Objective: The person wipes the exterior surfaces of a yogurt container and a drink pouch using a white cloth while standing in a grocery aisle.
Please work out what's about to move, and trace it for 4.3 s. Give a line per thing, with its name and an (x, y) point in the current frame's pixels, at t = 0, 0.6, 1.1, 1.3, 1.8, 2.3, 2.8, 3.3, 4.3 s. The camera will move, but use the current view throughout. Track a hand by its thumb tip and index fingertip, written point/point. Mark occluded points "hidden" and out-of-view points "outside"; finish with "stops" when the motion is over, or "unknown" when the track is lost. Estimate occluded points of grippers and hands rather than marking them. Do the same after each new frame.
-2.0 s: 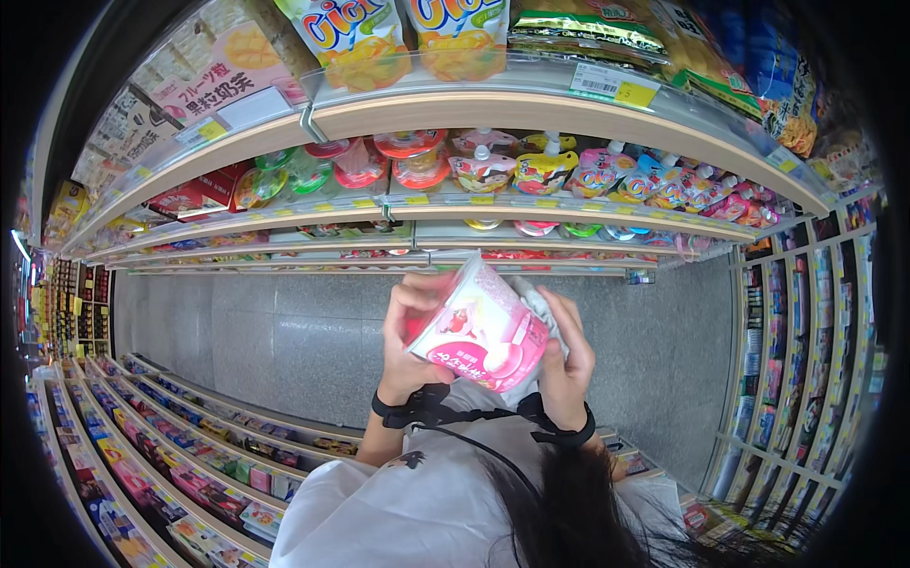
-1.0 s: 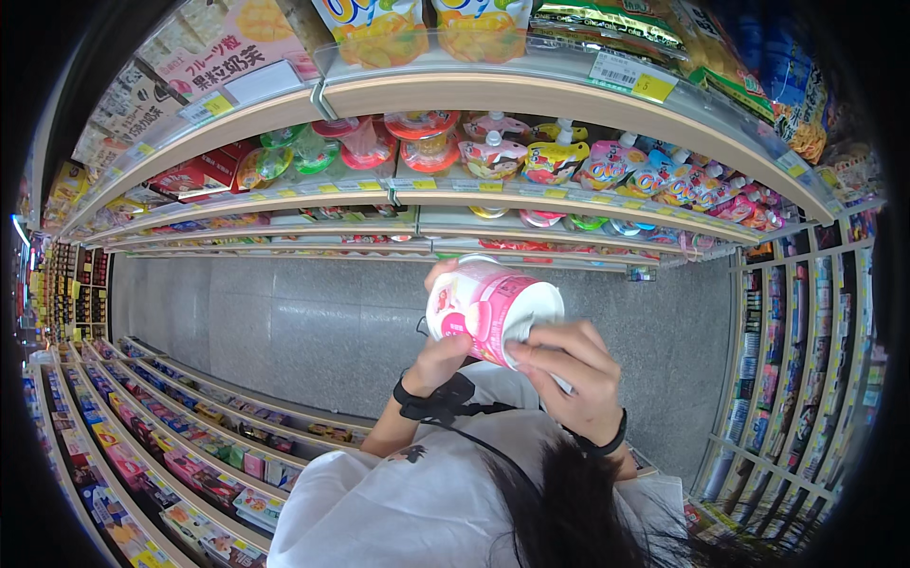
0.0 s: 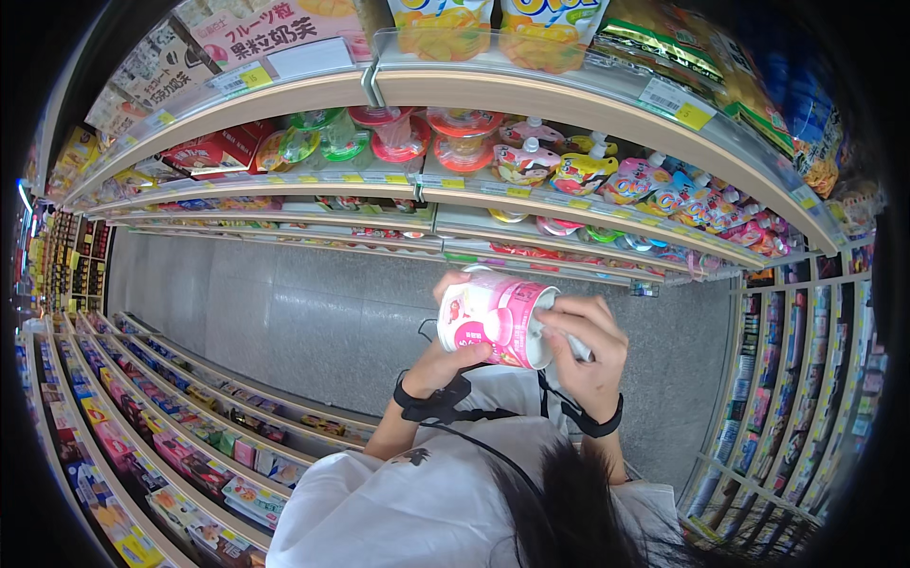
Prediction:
pink and white jelly cup: (495, 318) (473, 309) (494, 307) (495, 309) (492, 316) (480, 315) (487, 302) (504, 301) (486, 292)
white cloth: (552, 329) (529, 336) (551, 324) (540, 341) (539, 343) (539, 343) (548, 332) (555, 321) (529, 325)
left hand: (486, 346)/(459, 273) (464, 342)/(443, 265) (470, 333)/(463, 262) (472, 334)/(466, 264) (466, 337)/(466, 269) (455, 336)/(455, 269) (483, 337)/(451, 258) (506, 347)/(471, 264) (463, 319)/(443, 248)
right hand: (545, 335)/(540, 318) (535, 336)/(528, 322) (544, 321)/(541, 301) (532, 349)/(525, 335) (544, 362)/(531, 349) (535, 350)/(525, 338) (550, 337)/(544, 323) (556, 341)/(551, 321) (535, 346)/(531, 328)

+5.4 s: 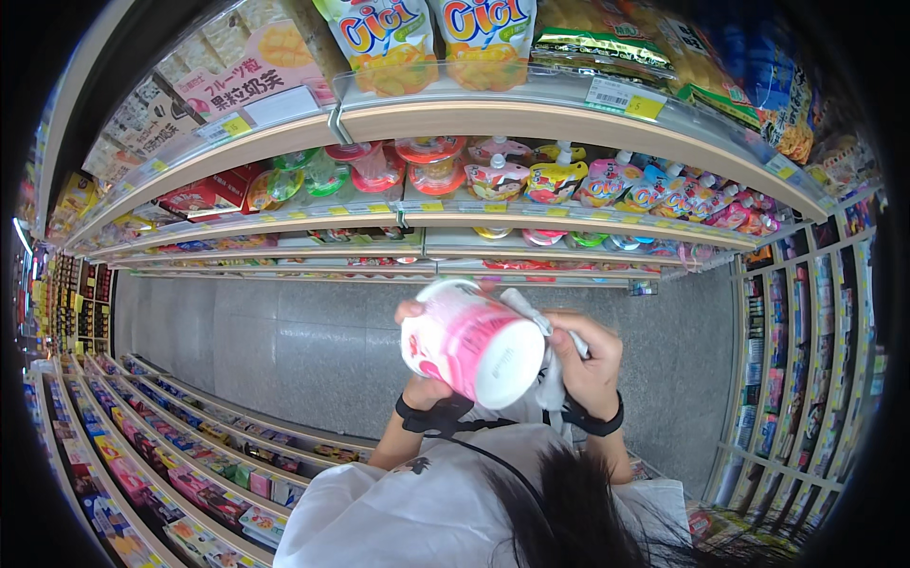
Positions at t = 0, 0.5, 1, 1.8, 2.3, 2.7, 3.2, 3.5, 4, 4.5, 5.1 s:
pink and white jelly cup: (472, 345) (450, 303) (472, 330) (443, 250) (459, 237) (455, 243) hidden hidden hidden hidden hidden
white cloth: (543, 329) (505, 379) (496, 338) (489, 306) (470, 275) hidden hidden hidden hidden hidden hidden
left hand: (449, 387)/(426, 292) (457, 344)/(391, 297) (472, 354)/(475, 332) (430, 247)/(428, 239) (452, 230)/(447, 233) (443, 236)/(441, 233) (435, 233)/(445, 227) (438, 223)/(447, 218) (449, 232)/(451, 235) (448, 218)/(455, 221) (426, 332)/(426, 322)
right hand: (546, 335)/(540, 318) (508, 370)/(508, 353) (482, 347)/(484, 314) (453, 249)/(465, 229) (470, 239)/(481, 223) (464, 244)/(469, 230) (458, 237)/(457, 236) (465, 232)/(464, 229) (453, 222)/(454, 221) (449, 222)/(450, 221) (480, 328)/(475, 325)

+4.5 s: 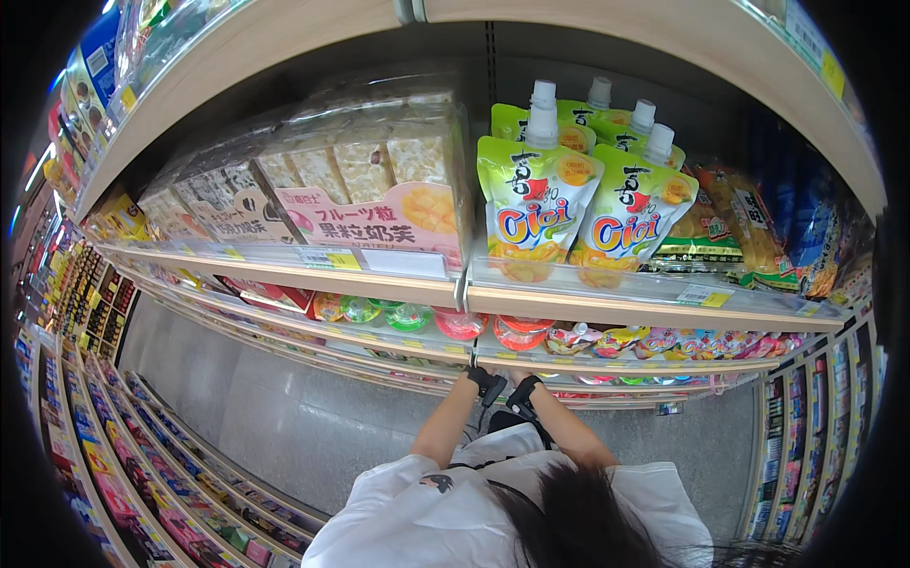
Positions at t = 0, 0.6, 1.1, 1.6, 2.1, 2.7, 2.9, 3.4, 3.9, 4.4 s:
white cloth: hidden hidden hidden hidden hidden hidden hidden (623, 414) (634, 466) (649, 445)
blue and white jelly cup: hidden hidden hidden hidden hidden (634, 406) (634, 406) (628, 404) (643, 438) (623, 431)
left hand: (501, 347)/(506, 351) (463, 450)/(463, 439) (374, 460)/(372, 457) (656, 517)/(664, 512) (575, 492)/(577, 488) (615, 425)/(619, 416) (628, 413)/(628, 404) (625, 402)/(619, 388) (640, 444)/(652, 434) (611, 427)/(607, 416)
right hand: (501, 351)/(501, 349) (516, 450)/(512, 447) (554, 495)/(550, 491) (642, 536)/(639, 534) (627, 549)/(619, 549) (641, 417)/(639, 415) (636, 398)/(639, 393) (636, 396)/(631, 396) (657, 453)/(653, 446) (656, 443)/(677, 436)

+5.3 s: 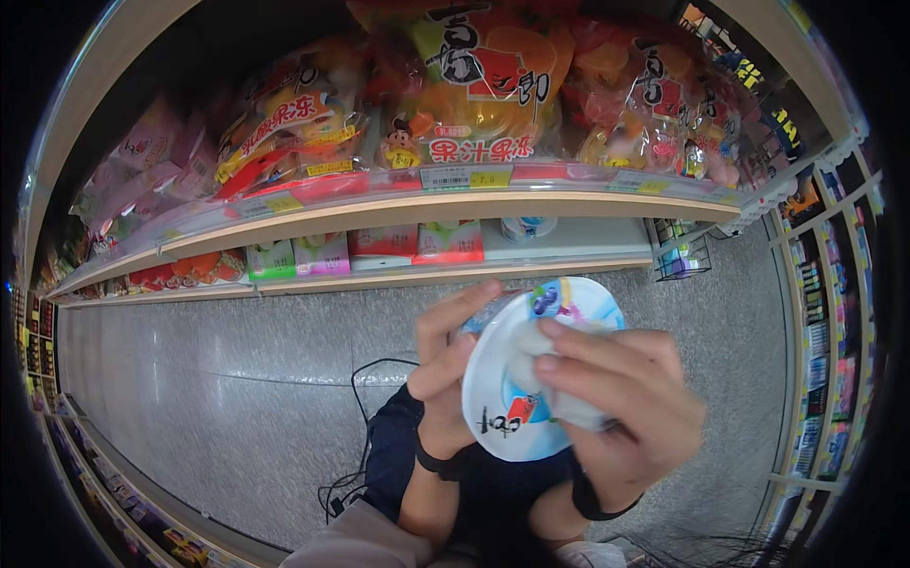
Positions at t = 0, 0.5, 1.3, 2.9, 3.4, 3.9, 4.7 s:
white cloth: (555, 369) (537, 356) (495, 310) (528, 370) (546, 306) (586, 338) (547, 319)
blue and white jelly cup: (537, 369) (512, 376) (544, 352) (522, 318) (537, 331) (551, 362) (531, 388)
left hand: (536, 343)/(475, 311) (516, 362)/(444, 329) (529, 374)/(490, 300) (519, 340)/(439, 297) (531, 356)/(463, 293) (531, 357)/(467, 301) (524, 383)/(466, 321)
right hand: (554, 403)/(551, 349) (530, 377)/(527, 327) (525, 363)/(521, 317) (531, 400)/(527, 395) (514, 358)/(509, 340) (575, 343)/(577, 326) (553, 359)/(558, 342)

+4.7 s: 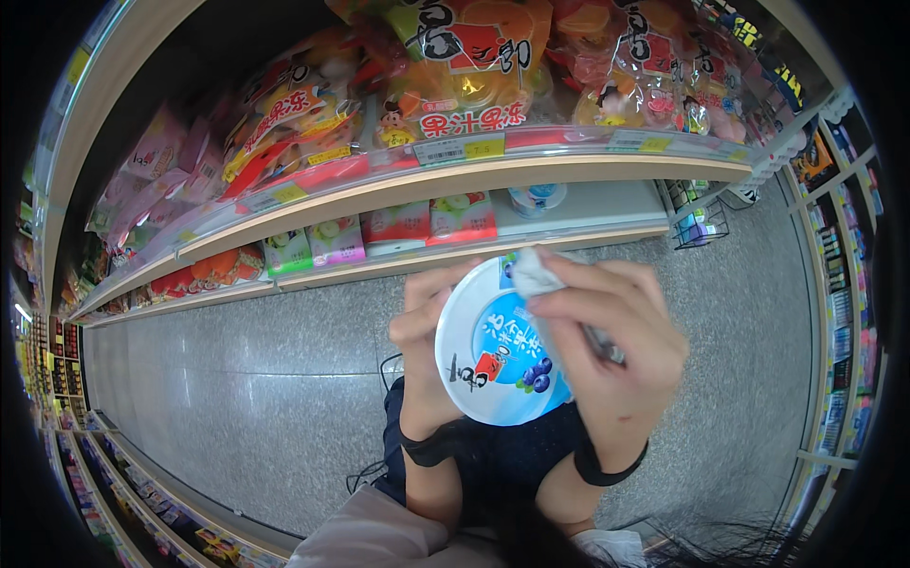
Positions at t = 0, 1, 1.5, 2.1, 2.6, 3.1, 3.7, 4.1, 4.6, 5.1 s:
white cloth: (543, 281) (537, 387) (574, 333) (601, 329) (602, 343) (629, 308) (626, 311) (648, 342) (480, 396) (488, 385)
blue and white jelly cup: (503, 339) (492, 337) (498, 343) (513, 349) (497, 359) (517, 374) (509, 364) (486, 312) (482, 317) (473, 330)
left hand: (532, 354)/(464, 290) (518, 341)/(455, 281) (518, 350)/(450, 281) (534, 365)/(471, 286) (522, 350)/(456, 280) (536, 373)/(491, 309) (536, 367)/(500, 301) (514, 377)/(411, 253) (450, 337)/(435, 259) (404, 316)/(446, 254)
right hand: (554, 323)/(555, 303) (522, 445)/(513, 427) (533, 433)/(524, 421) (548, 425)/(530, 413) (528, 458)/(506, 446) (532, 418)/(527, 392) (533, 419)/(530, 401) (628, 378)/(640, 375) (515, 418)/(517, 412) (522, 409)/(533, 405)

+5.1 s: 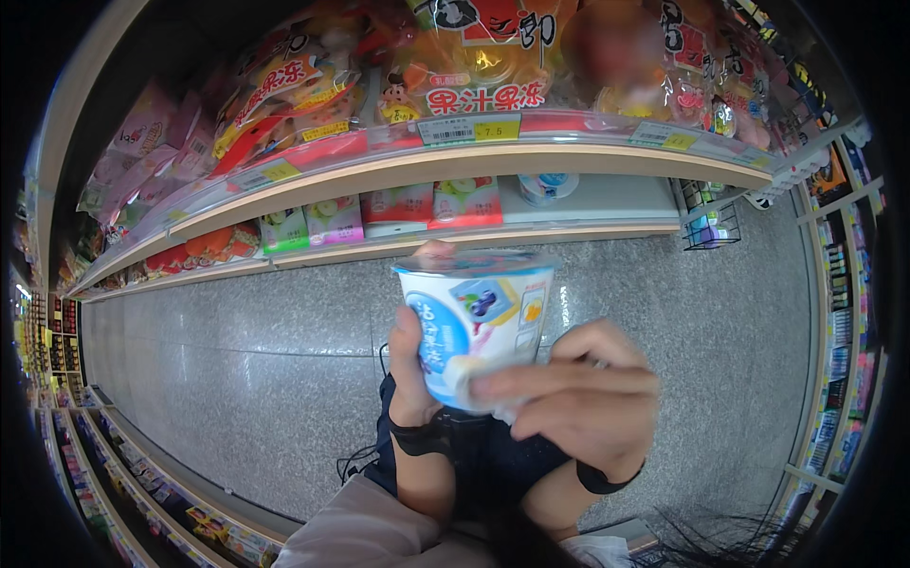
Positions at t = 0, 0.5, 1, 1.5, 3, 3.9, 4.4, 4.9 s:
white cloth: (486, 390) (477, 342) (541, 330) (502, 307) (564, 315) (558, 341) (494, 421) (544, 382)
blue and white jelly cup: (473, 329) (453, 334) (485, 336) (483, 331) (480, 339) (503, 335) (469, 335) (466, 348)
left hand: (398, 313)/(449, 243) (341, 295)/(440, 245) (370, 284)/(467, 235) (393, 291)/(446, 235) (370, 300)/(443, 233) (424, 299)/(434, 230) (388, 329)/(431, 241) (371, 331)/(428, 252)
right hand: (521, 418)/(534, 415) (503, 379)/(514, 385) (528, 343)/(547, 358) (500, 347)/(513, 366) (535, 415)/(548, 413) (551, 364)/(562, 366) (521, 428)/(528, 427) (547, 370)/(563, 375)

